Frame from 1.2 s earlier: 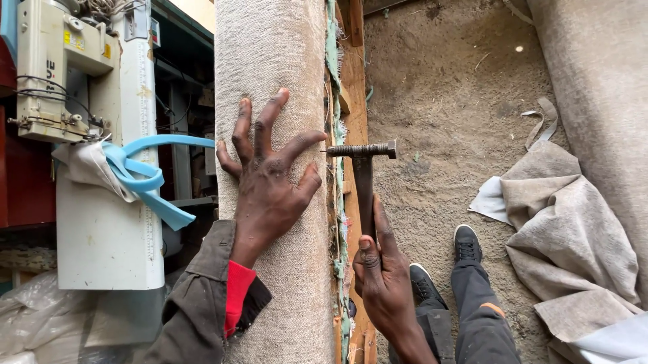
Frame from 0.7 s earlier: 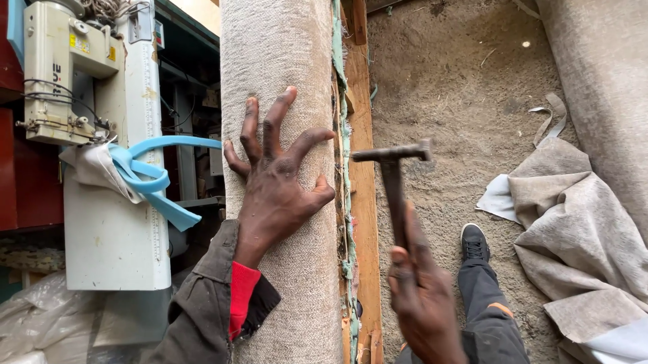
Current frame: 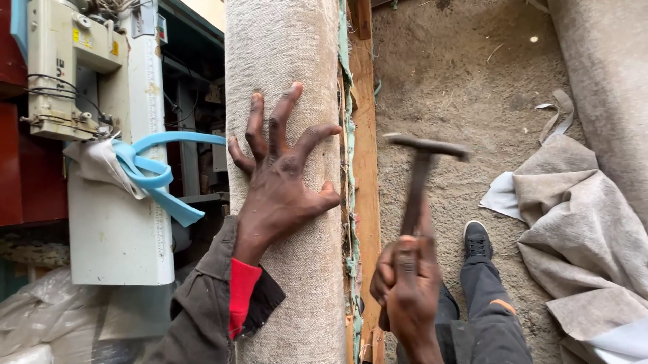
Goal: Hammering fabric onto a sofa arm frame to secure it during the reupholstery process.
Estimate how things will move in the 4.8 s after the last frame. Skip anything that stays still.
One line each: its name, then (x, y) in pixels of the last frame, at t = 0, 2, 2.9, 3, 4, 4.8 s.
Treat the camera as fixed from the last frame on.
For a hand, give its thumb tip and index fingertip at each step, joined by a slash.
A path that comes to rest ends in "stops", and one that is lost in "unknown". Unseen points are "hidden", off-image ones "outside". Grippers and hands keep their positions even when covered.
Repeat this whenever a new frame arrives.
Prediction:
T-shaped metal hammer with a bolt head: (417, 184) (457, 278) (357, 159) (379, 163) (368, 163) (362, 159)
left hand: (331, 192)/(341, 138) (341, 183)/(337, 112) (330, 174)/(323, 103) (332, 172)/(324, 103) (333, 170)/(324, 105) (331, 170)/(309, 96)
right hand: (404, 240)/(423, 197) (473, 303)/(450, 250) (370, 218)/(378, 175) (381, 218)/(393, 175) (371, 221)/(385, 176) (370, 219)/(380, 174)

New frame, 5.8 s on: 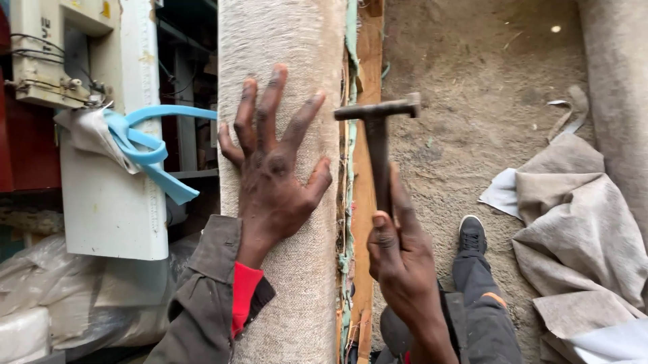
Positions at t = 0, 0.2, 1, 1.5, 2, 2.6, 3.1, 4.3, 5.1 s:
T-shaped metal hammer with a bolt head: (379, 150) (373, 155) (355, 157) (381, 157) (386, 160) (381, 162) (377, 158) (389, 158) (342, 171)
left hand: (325, 165)/(318, 98) (323, 166)/(315, 99) (323, 167)/(316, 97) (323, 167)/(318, 99) (320, 140)/(316, 121) (320, 113)/outside (325, 95)/outside (325, 94)/outside (319, 92)/outside
right hand: (375, 218)/(390, 171) (373, 217)/(387, 168) (360, 219)/(374, 173) (381, 221)/(395, 172) (391, 225)/(398, 174) (392, 227)/(395, 179) (388, 220)/(391, 172) (384, 223)/(388, 176) (368, 235)/(369, 205)

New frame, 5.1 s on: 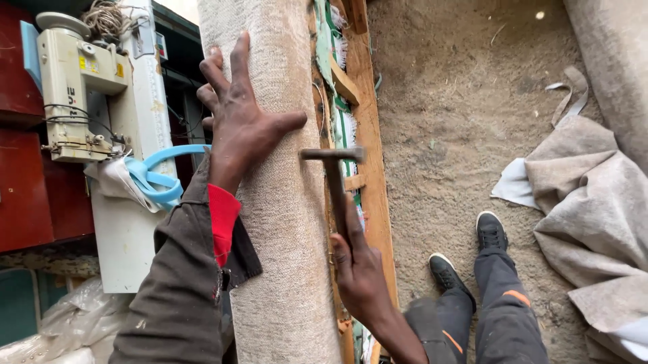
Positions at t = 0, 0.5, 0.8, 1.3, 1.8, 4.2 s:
T-shaped metal hammer with a bolt head: (335, 186) (470, 226) (476, 277) (480, 309) (375, 166) hidden
left hand: (302, 120)/(243, 36) (303, 93)/(249, 10) (303, 91)/outside (304, 83)/outside (311, 81)/outside (311, 67)/outside
right hand: (366, 242)/(364, 215) (491, 291)/(449, 241) unknown

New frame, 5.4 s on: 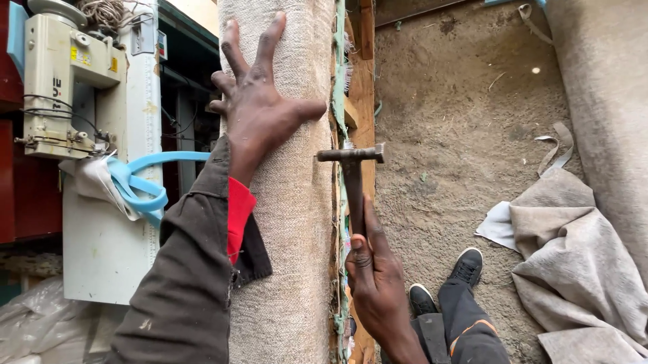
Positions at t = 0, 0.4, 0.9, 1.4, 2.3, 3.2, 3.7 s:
T-shaped metal hammer with a bolt head: (353, 189) (368, 192) (344, 168) (386, 141) (355, 134) (373, 195) (387, 195)
right hand: (356, 240)/(364, 199) (377, 246)/(381, 201) (374, 222)/(365, 167) (393, 192)/(394, 140) (359, 175)/(361, 135) (377, 244)/(384, 198) (380, 243)/(397, 203)

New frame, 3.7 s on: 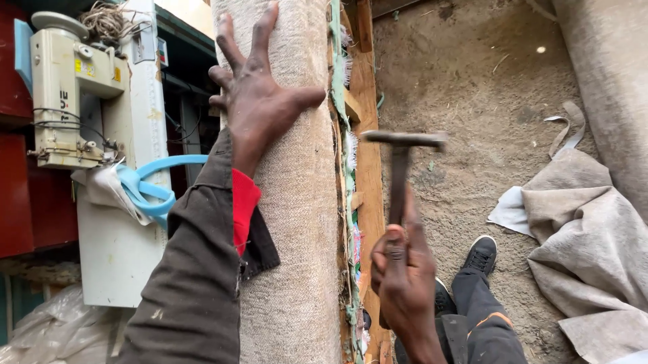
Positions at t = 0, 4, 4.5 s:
T-shaped metal hammer with a bolt head: (398, 182) (448, 209) (405, 174)
left hand: (318, 99)/(276, 6) (329, 107)/(278, 3) (319, 103)/(276, 3)
right hand: (393, 231)/(408, 190) (486, 261)/(449, 210) (411, 233)/(414, 192)

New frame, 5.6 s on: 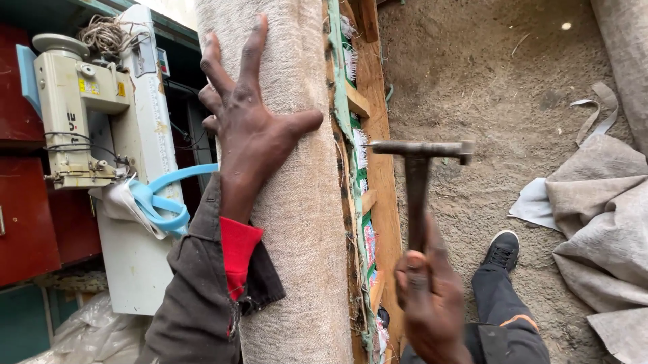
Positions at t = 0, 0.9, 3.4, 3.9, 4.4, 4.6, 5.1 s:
T-shaped metal hammer with a bolt head: (416, 192) (352, 187) hidden hidden (441, 257) (384, 159) (360, 171)
left hand: (316, 118)/(264, 20) (313, 118)/(263, 21) (320, 77)/outside stops
right hand: (411, 258)/(429, 211) (356, 244)/(362, 206) unknown

